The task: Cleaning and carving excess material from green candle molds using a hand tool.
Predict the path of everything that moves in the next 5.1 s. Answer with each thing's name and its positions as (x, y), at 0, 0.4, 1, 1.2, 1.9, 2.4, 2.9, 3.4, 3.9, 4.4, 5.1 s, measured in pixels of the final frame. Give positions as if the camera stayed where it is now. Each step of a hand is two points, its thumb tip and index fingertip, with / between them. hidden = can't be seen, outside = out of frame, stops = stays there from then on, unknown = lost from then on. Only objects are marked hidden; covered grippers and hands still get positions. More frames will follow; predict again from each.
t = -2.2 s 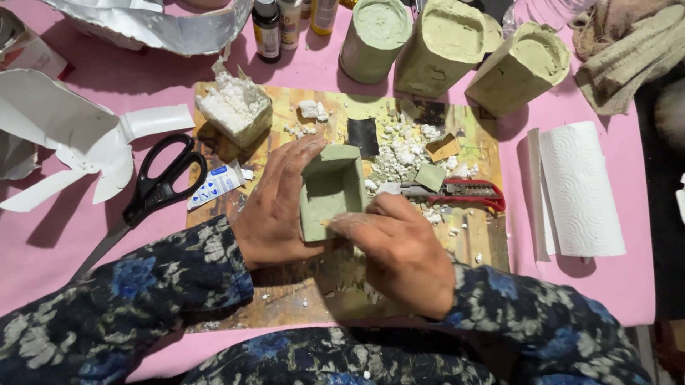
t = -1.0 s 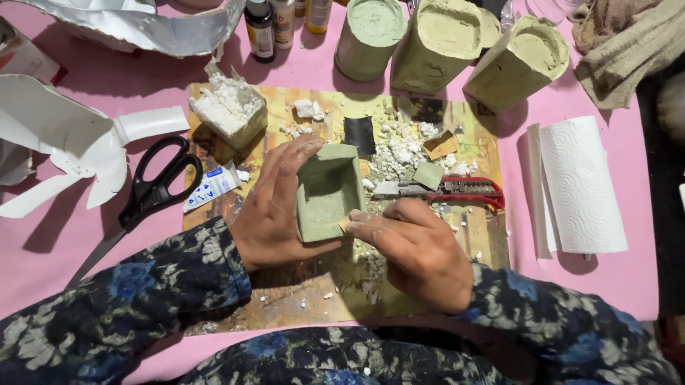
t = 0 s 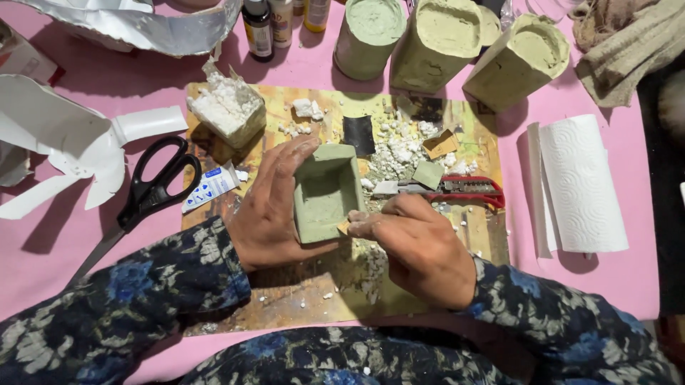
green square hollow candle mold: (329, 194) (328, 194) (326, 194) (329, 195) (328, 193) (332, 194) (328, 198) (328, 198) (329, 190) (328, 190) (326, 179)
small folded sandpaper piece: (344, 228) (340, 226) (340, 223) (340, 222) hidden hidden (351, 187) (378, 162) (297, 226) (295, 224) (292, 221)
left hand: (342, 242)/(314, 143) (340, 243)/(313, 143) (340, 239)/(312, 143) (340, 245)/(315, 143) (344, 239)/(312, 143) (345, 242)/(310, 142) (339, 252)/(307, 141) (338, 257)/(309, 137) (334, 240)/(301, 132) (338, 245)/(301, 130) (334, 243)/(301, 127)
right hand: (391, 241)/(353, 226) (389, 243)/(352, 223) (374, 238)/(334, 217) (387, 247)/(349, 218) (377, 250)/(358, 223) (412, 217)/(401, 198) (379, 201)/(358, 186) (410, 179)/(381, 171) (335, 248)/(309, 222) (337, 239)/(312, 218) (314, 230)/(301, 214)

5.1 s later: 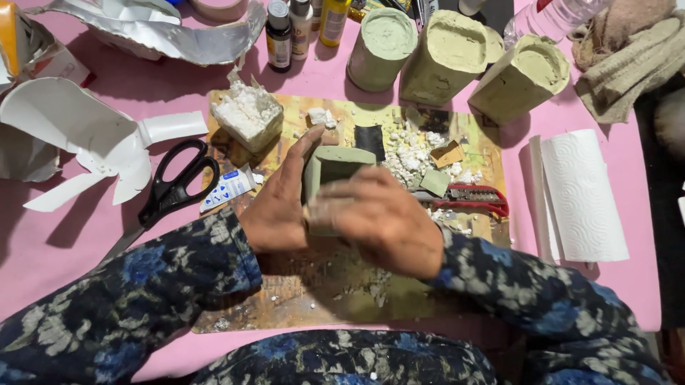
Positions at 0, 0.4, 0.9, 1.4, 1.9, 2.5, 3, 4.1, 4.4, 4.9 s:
green square hollow candle mold: (338, 176) (337, 172) (344, 196) (344, 193) (349, 203) (347, 201) (340, 198) stops
small folded sandpaper piece: (307, 214) (326, 216) (350, 219) (396, 204) (448, 187) (372, 210) (342, 224) hidden hidden hidden
left hand: (344, 239)/(317, 127) (341, 244)/(318, 124) (347, 249)/(331, 143) (345, 239)/(334, 142) (352, 255)/(339, 151) (351, 252)/(341, 150) (347, 250)/(341, 146) (349, 246)/(341, 149) stops
right hand: (327, 223)/(316, 207) (331, 230)/(308, 214) (383, 224)/(360, 218) (339, 239)/(341, 211) (446, 184)/(465, 187) (373, 233)/(376, 218) (350, 231)/(336, 223) (355, 233)/(336, 220) (361, 235)/(335, 224) (361, 243)/(332, 222)

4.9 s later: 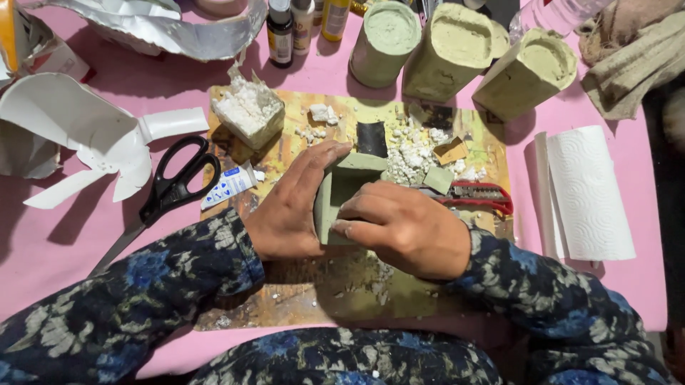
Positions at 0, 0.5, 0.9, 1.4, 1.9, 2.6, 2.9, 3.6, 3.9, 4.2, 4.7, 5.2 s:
green square hollow candle mold: (347, 196) (350, 199) (354, 196) (349, 197) (348, 198) (348, 199) (351, 200) (359, 194) (357, 189) (360, 192) (362, 192) (354, 193)
small folded sandpaper piece: hidden hidden hidden hidden hidden hidden hidden (438, 224) (443, 235) (438, 238) hidden hidden
left hand: (354, 243)/(346, 147) (353, 248)/(345, 146) (357, 251)/(349, 145) (348, 251)/(353, 148) (347, 249)/(351, 147) (347, 252)/(356, 149) (347, 250)/(355, 148) (357, 256)/(352, 191) (366, 248)/(366, 229) (355, 247)/(376, 219) (357, 251)/(370, 139) (345, 249)/(355, 137)
right hand: (366, 242)/(338, 221) (395, 255)/(369, 239) (417, 233)/(392, 222) (382, 226)/(359, 219) (388, 231)/(365, 226) (404, 232)/(370, 224) (392, 230)/(365, 225) (439, 227)/(436, 215) (452, 242)/(446, 230) (449, 244)/(444, 232) (405, 247)/(389, 227) (417, 213)/(403, 194)

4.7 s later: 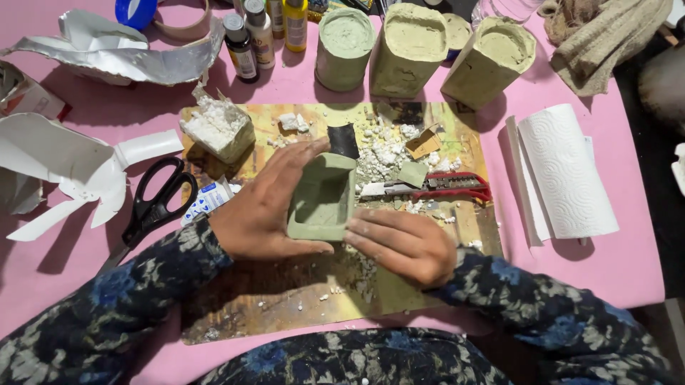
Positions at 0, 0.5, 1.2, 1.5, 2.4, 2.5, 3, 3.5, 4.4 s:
green square hollow candle mold: (322, 197) (317, 199) (323, 208) (323, 208) (326, 208) (326, 208) (325, 212) (327, 210) (320, 214)
left hand: (326, 255)/(321, 145) (316, 255)/(309, 144) (312, 248)/(306, 163) (313, 250)/(310, 155) (318, 252)/(329, 157) (319, 252)/(330, 156) (319, 255)/(331, 159) stops
right hand: (371, 246)/(351, 228) (383, 211)/(366, 194) (393, 179)/(385, 163) (383, 185)/(362, 175) (364, 213)/(354, 210) (361, 228)/(357, 222) (358, 241)/(351, 232) (366, 235)/(362, 229) (349, 231)/(365, 228)

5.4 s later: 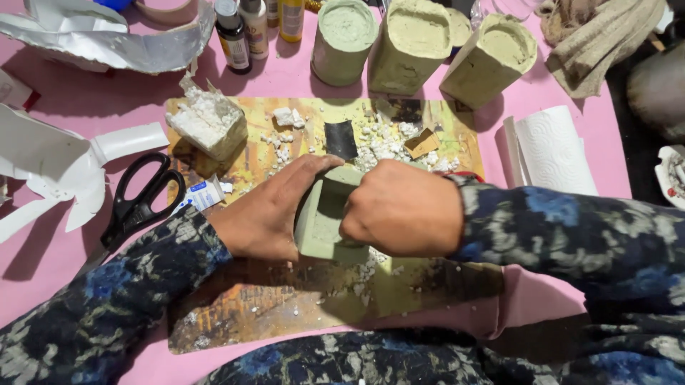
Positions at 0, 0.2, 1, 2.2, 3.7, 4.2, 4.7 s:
right hand: (366, 233)/(378, 231) (358, 226)/(373, 222) (359, 220)/(376, 219) (364, 233)/(375, 229) (397, 198)/(366, 220) (391, 204)/(385, 199) (394, 237)/(365, 231)

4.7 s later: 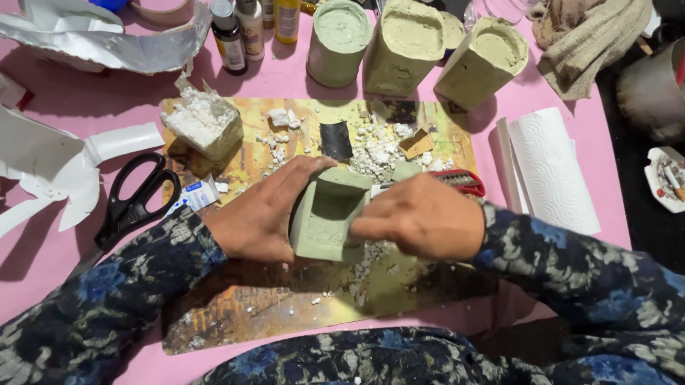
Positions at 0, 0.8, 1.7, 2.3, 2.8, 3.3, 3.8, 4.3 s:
small folded sandpaper piece: hidden hidden (387, 226) (352, 239) (362, 240) (364, 243) (351, 241) (365, 244)
right hand: (392, 235)/(364, 228) (380, 221)/(359, 233) (412, 230)/(391, 209) (360, 243)/(354, 238) (372, 250)/(366, 242) (369, 244)/(372, 242) (365, 251)/(361, 242) (368, 259)/(367, 248)

